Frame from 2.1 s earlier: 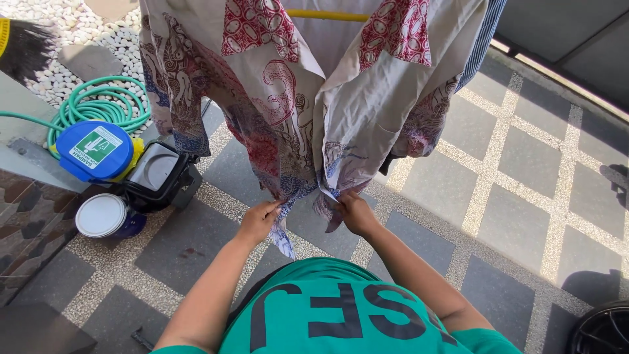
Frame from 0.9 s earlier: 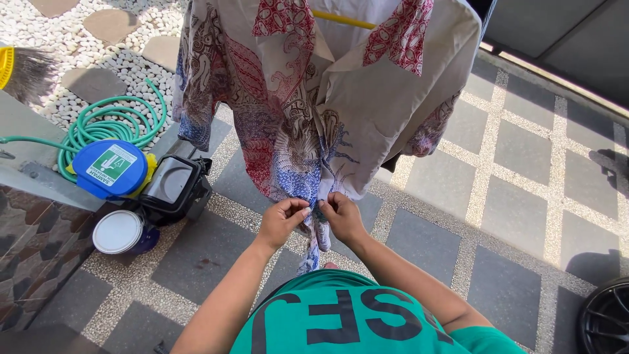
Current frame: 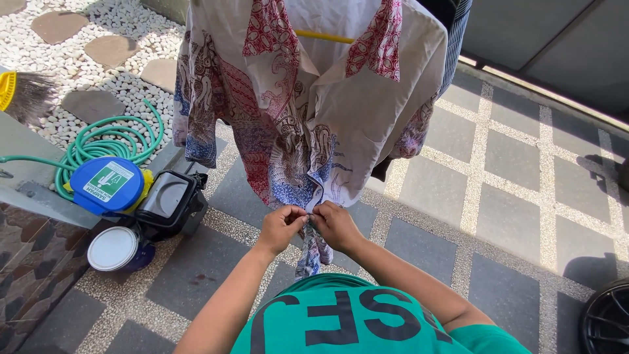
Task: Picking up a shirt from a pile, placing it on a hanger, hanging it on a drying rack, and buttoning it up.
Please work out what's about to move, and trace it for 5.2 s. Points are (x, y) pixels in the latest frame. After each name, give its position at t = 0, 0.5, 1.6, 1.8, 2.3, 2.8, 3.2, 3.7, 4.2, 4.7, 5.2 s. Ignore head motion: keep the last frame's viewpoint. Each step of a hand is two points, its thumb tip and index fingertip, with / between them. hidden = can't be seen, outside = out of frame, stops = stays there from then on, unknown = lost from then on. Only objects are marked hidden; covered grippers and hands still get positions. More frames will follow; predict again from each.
left hand: (306, 219)/(306, 215) (304, 218)/(304, 214) (312, 215)/(318, 210) (315, 213)/(319, 207) (312, 217)/(313, 211) (308, 222)/(310, 217) (311, 220)/(311, 212) (306, 213)/(303, 203) (304, 229)/(304, 229) (254, 218)/(259, 213) (290, 220)/(288, 216)
right hand: (313, 216)/(314, 216) (312, 219)/(313, 216) (322, 217)/(320, 212) (324, 214)/(322, 208) (324, 210)/(320, 207) (317, 222)/(316, 218) (318, 222)/(317, 220) (321, 234)/(321, 232) (326, 222)/(330, 219) (355, 230)/(360, 230) (328, 217)/(330, 218)

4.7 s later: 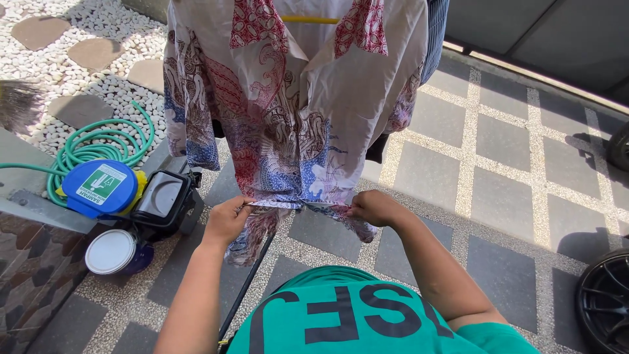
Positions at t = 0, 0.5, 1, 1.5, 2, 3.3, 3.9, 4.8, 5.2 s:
left hand: (249, 208)/(254, 203) (284, 207)/(282, 202) (297, 209)/(294, 211) (301, 206)/(298, 211) (303, 207)/(302, 209) (307, 205)/(302, 207) (310, 202)/(306, 206) (263, 210)/(263, 209) (245, 226)/(246, 220)
right hand: (349, 214)/(355, 214) (322, 202)/(324, 203) (304, 208)/(305, 209) (307, 213)/(309, 210) (308, 212)/(312, 209) (313, 211)/(312, 201) (315, 204)/(320, 202) (333, 210)/(344, 204) (337, 222)/(338, 218)

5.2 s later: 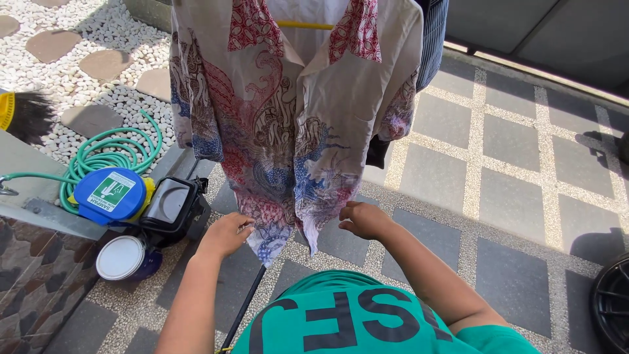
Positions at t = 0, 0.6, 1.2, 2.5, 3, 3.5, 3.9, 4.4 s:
white batik shirt with red collar: (295, 126) (299, 106) (302, 98) (299, 113) (290, 127) (310, 110) (298, 88) (298, 88)
left hand: (250, 229)/(251, 223) (212, 115)/(211, 104) outside (162, 95)/(162, 112) (200, 190)/(195, 199) (249, 323)/(243, 323) outside outside
right hand: (341, 224)/(342, 220) (406, 82)/(408, 71) outside (430, 133)/(428, 133) (390, 150)/(386, 157) (331, 192)/(323, 191) (317, 200)/(313, 197) (321, 235)/(319, 233)

